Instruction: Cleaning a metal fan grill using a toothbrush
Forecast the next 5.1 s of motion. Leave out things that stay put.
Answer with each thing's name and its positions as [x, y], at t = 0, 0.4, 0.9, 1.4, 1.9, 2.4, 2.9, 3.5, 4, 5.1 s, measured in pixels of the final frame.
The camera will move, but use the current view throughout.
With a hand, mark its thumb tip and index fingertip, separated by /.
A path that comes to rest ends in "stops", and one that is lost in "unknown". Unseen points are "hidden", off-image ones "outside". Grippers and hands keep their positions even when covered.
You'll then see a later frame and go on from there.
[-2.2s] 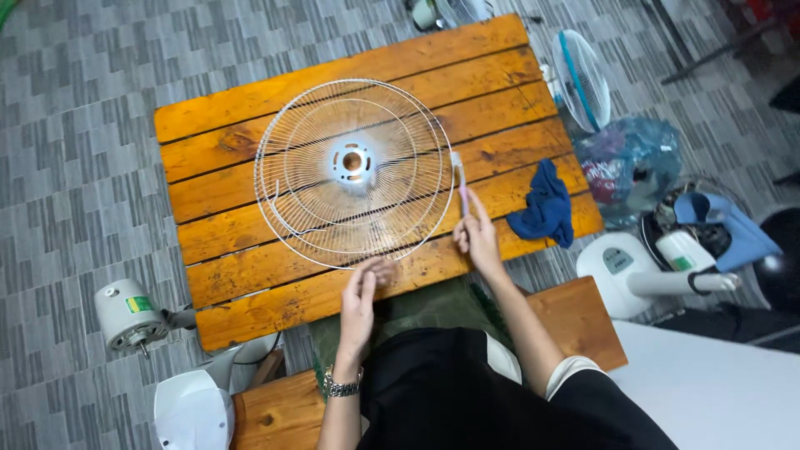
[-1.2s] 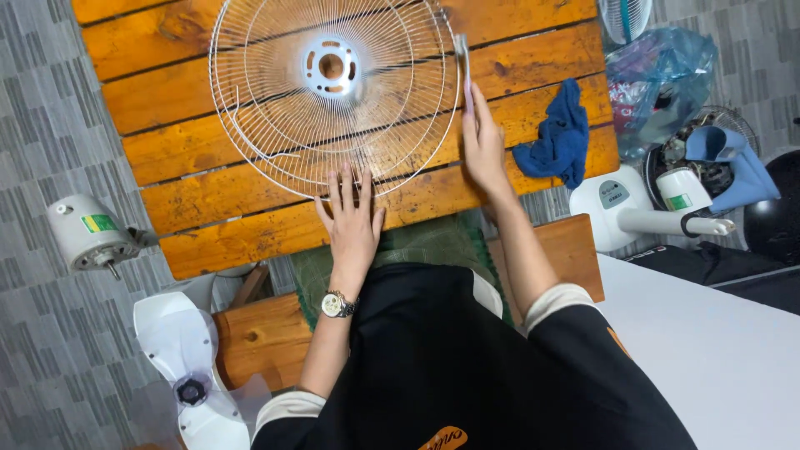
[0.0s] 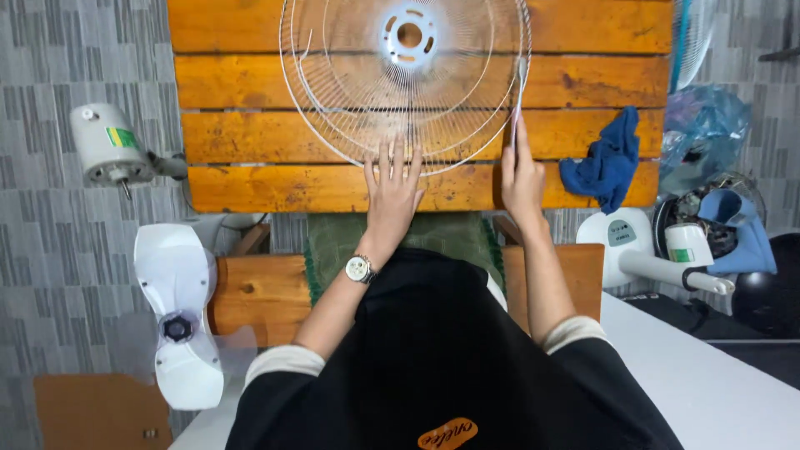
white wire fan grill: [406, 53] [410, 54] [406, 45] [396, 52] [391, 54] [387, 63] [387, 57] [383, 56] [384, 54] [391, 55]
pink and white toothbrush: [518, 100] [578, 109] [507, 147] [537, 154] [538, 135] [549, 135] [530, 110] [508, 41] [501, 89] [517, 48]
left hand: [423, 190]/[420, 147] [428, 184]/[418, 145] [412, 54]/[414, 29] [422, 31]/[404, 60] [416, 49]/[394, 59] [410, 59]/[389, 64] [418, 50]/[396, 59] [413, 44]/[393, 56] [416, 44]/[395, 53] [409, 43]/[393, 62]
right hand: [511, 151]/[517, 115] [576, 150]/[585, 122] [505, 191]/[513, 164] [544, 198]/[543, 173] [544, 178]/[549, 153] [536, 173]/[526, 158] [528, 156]/[536, 120] [516, 93]/[518, 53] [505, 139]/[506, 102] [515, 88]/[517, 57]

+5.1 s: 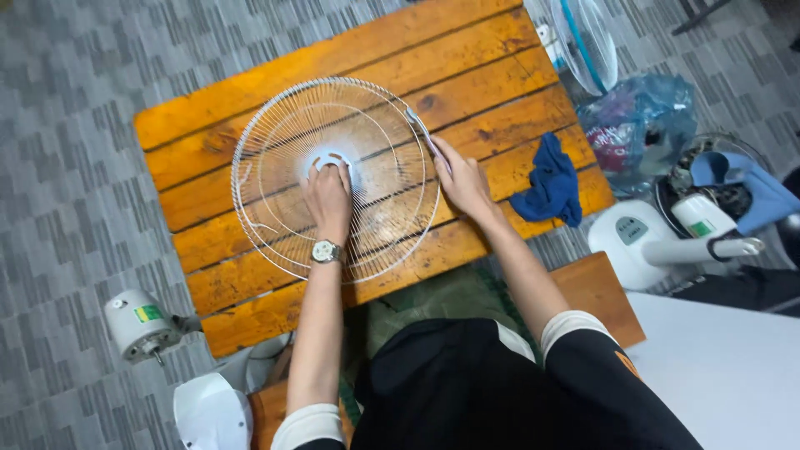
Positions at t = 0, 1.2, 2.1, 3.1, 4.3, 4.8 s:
pink and white toothbrush: [426, 135] [404, 139] hidden [418, 129] [438, 174] [440, 169]
right hand: [438, 163]/[430, 140] [428, 180]/[416, 158] [370, 167]/[348, 119] [436, 159]/[429, 134] [457, 202]/[450, 180] [456, 200]/[453, 178]

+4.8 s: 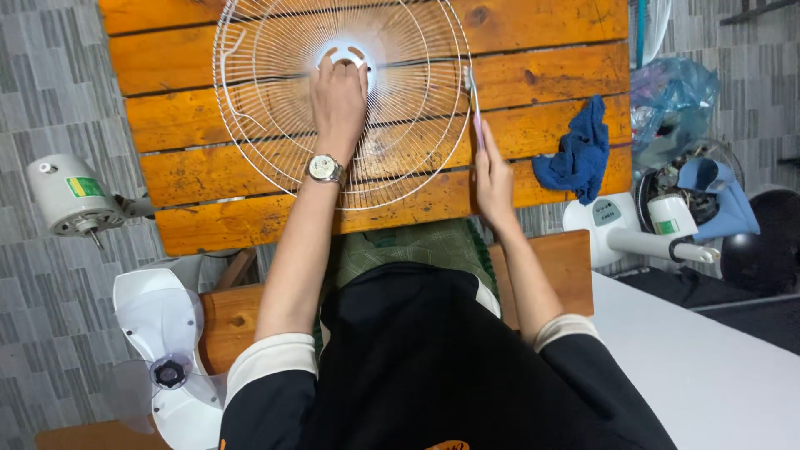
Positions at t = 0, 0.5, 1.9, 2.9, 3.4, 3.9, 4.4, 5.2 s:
pink and white toothbrush: [475, 106] [477, 85] [482, 113] [471, 143] [468, 105] [483, 100] [514, 105] [483, 109]
right hand: [483, 147]/[485, 121] [480, 129]/[485, 99] [484, 148]/[487, 124] [472, 185]/[479, 154] [468, 148]/[476, 113] [487, 142]/[489, 109] [506, 143]/[508, 105] [491, 150]/[490, 119]

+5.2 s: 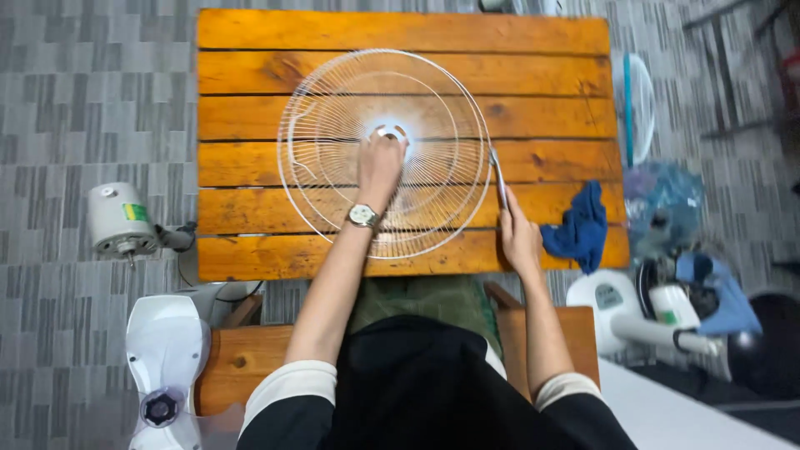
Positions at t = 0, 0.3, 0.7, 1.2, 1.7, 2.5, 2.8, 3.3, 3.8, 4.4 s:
pink and white toothbrush: [500, 179] [495, 178] [484, 204] [488, 174] [471, 223] [471, 218] [464, 226] [478, 193] [489, 176] [482, 195]
right hand: [506, 213]/[505, 187] [499, 216]/[499, 189] [477, 242]/[488, 215] [482, 207]/[491, 178] [462, 259]/[473, 228] [453, 258]/[472, 228] [439, 264]/[464, 231] [457, 230]/[476, 198] [480, 212]/[492, 184] [469, 230]/[486, 202]

